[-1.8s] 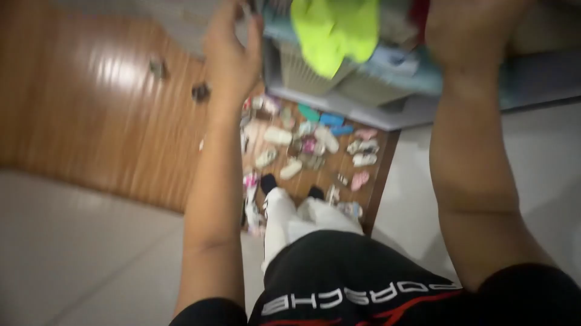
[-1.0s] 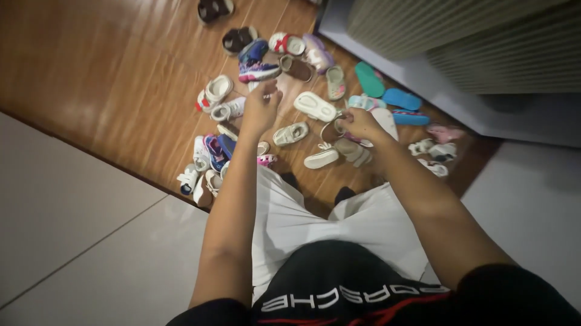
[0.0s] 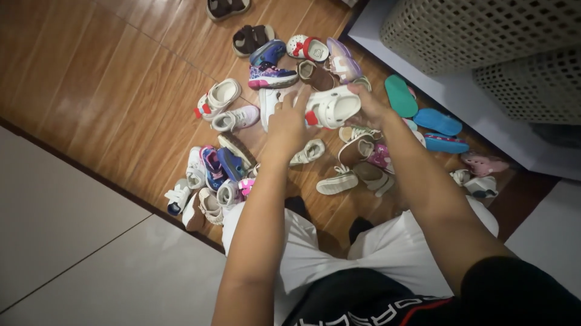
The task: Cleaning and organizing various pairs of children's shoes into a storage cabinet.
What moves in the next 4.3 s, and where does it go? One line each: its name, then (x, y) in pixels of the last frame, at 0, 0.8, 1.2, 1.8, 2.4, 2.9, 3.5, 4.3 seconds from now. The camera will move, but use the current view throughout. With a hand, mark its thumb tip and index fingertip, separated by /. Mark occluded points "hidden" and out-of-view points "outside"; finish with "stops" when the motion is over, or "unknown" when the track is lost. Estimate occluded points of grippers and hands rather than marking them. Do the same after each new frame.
white clog with red bow: (332, 107) (349, 81) (151, 102) outside outside (98, 141) (322, 55) (474, 22)
white clog with red bow: (218, 98) (218, 98) (218, 98) (201, 92) (141, 73) (208, 36) (301, 6) (356, 3)
left hand: (319, 131)/(309, 88) (352, 94)/(327, 64) (236, 90)/(197, 77) (118, 183)/(87, 187) (159, 158)/(122, 147) (219, 104)/(171, 75) (272, 47)/(279, 39) (337, 46)/(341, 37)
right hand: (351, 84)/(336, 96) (392, 98)/(373, 103) (269, 68)/(253, 80) (186, 117)/(191, 107) (139, 87)/(139, 88) (218, 102)/(207, 74) (392, 47)/outside (468, 24)/(415, 2)

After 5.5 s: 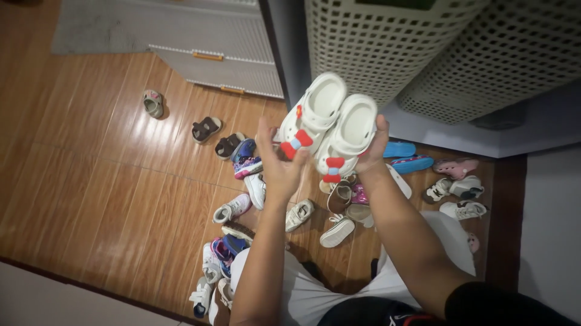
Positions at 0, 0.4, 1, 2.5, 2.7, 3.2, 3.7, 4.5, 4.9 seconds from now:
white clog with red bow: (348, 138) (373, 142) (397, 146) (382, 156) (384, 162) (368, 177) (369, 172) (370, 165) (375, 153)
white clog with red bow: (311, 116) (342, 114) (366, 116) (347, 148) (345, 155) (349, 133) (352, 110) (334, 139) (337, 126)
neon yellow cloth: hidden outside (262, 34) (323, 115) (322, 119) (373, 128) (380, 153) (298, 122) (293, 171)
left hand: (301, 147)/(263, 122) (351, 81)/(318, 33) (239, 52)/(211, 23) (324, 128)/(315, 118) (331, 131)/(313, 113) (366, 143)/(355, 128) (382, 174)/(362, 145) (304, 148)/(296, 139) (297, 173)/(270, 160)
right hand: (382, 115)/(350, 102) (411, 123)/(382, 108) (439, 127)/(412, 112) (404, 128)/(379, 124) (406, 128)/(378, 124) (388, 119)/(367, 113) (386, 122)/(365, 118) (374, 126)/(348, 117) (384, 116)/(355, 106)

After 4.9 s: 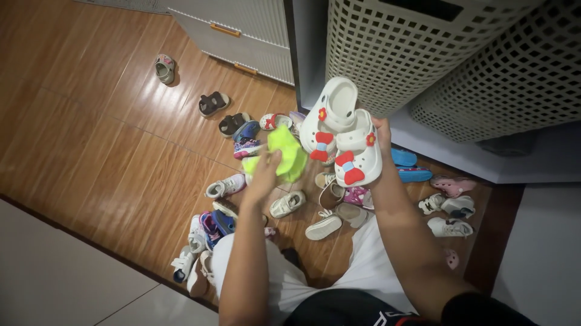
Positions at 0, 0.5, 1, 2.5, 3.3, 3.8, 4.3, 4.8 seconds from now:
white clog with red bow: (328, 119) (329, 95) hidden hidden hidden hidden hidden hidden
neon yellow cloth: (280, 154) (269, 163) stops
left hand: (283, 155)/(261, 139) (340, 141)/(295, 109) unknown
right hand: (373, 117)/(348, 103) (407, 111)/(399, 111) unknown

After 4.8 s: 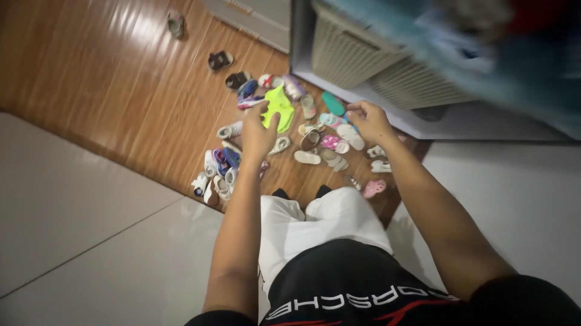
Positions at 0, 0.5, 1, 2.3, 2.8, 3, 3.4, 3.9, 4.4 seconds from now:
neon yellow cloth: (278, 109) (278, 109) (278, 109) (261, 112) (284, 108) (294, 107) (328, 116) (376, 140) (363, 133)
pink polka-dot clog: (263, 168) (263, 168) (263, 168) (235, 133) (268, 126) (304, 122) (365, 128) (408, 135) (437, 139)
left hand: (278, 116)/(267, 103) (223, 137)/(217, 132) (223, 179)/(221, 177) (241, 139)/(226, 133) (272, 133)/(259, 132) (304, 132)/(296, 123) (362, 135)/(364, 126) (407, 138)/(412, 129) (353, 154)/(351, 149)
right hand: (348, 114)/(349, 107) (303, 133)/(305, 128) (285, 120)/(290, 105) (246, 125)/(242, 127) (274, 123)/(273, 118) (311, 120)/(305, 121) (376, 128)/(367, 128) (422, 130)/(406, 130) (455, 137)/(435, 130)

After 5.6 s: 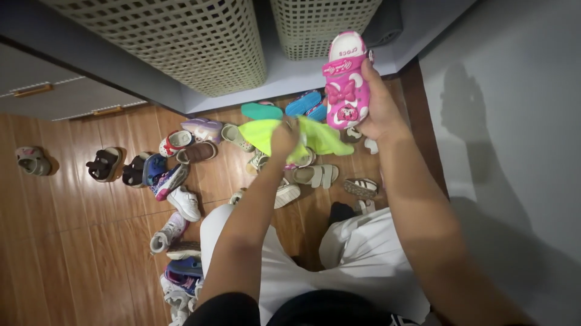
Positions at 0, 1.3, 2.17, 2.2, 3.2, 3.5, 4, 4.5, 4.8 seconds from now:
neon yellow cloth: (292, 138) (307, 137) (307, 137) (307, 137) (307, 137) (307, 137) (291, 111) (299, 99) (311, 106)
pink polka-dot clog: (347, 81) (342, 81) (340, 76) (340, 75) (350, 76) (359, 78) (379, 84) (393, 77) (362, 71)
pink polka-dot clog: (298, 161) (300, 89) (293, 81) (293, 81) (307, 76) (317, 78) (332, 84) (343, 77) (325, 64)
left hand: (297, 121)/(292, 124) (313, 104)/(299, 54) (321, 87)/(287, 73) (321, 87)/(287, 76) (322, 71)/(318, 63) (322, 66)/(322, 68) (290, 127)/(280, 130) (270, 83)/(275, 81) (302, 55)/(303, 46)
right hand: (370, 59)/(336, 65) (362, 74)/(332, 69) (365, 68)/(329, 61) (365, 67)/(329, 60) (380, 63)/(342, 55) (388, 65)/(345, 63) (409, 73)/(365, 71) (429, 62)/(385, 45) (388, 61)/(348, 58)

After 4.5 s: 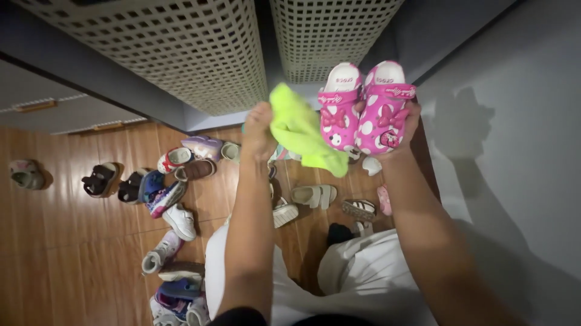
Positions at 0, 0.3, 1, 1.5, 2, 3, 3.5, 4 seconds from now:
neon yellow cloth: (302, 129) (313, 136) (284, 119) (297, 152) (288, 141) (327, 188) stops
pink polka-dot clog: (384, 109) (356, 103) (334, 101) (321, 82) (316, 100) (324, 95) (353, 96) outside
pink polka-dot clog: (340, 107) (324, 96) (304, 81) (294, 77) (292, 92) (287, 97) (300, 101) hidden
left hand: (274, 113)/(278, 111) (303, 90)/(303, 82) (331, 144)/(304, 108) (325, 140)/(290, 96) (283, 116)/(278, 105) (284, 134)/(247, 103) (339, 163)/(274, 67) unknown
right hand: (414, 96)/(376, 82) (379, 95)/(343, 92) (346, 92)/(316, 82) (320, 98)/(301, 95) (322, 112)/(299, 110) (347, 84)/(307, 87) (378, 67)/(332, 74) unknown

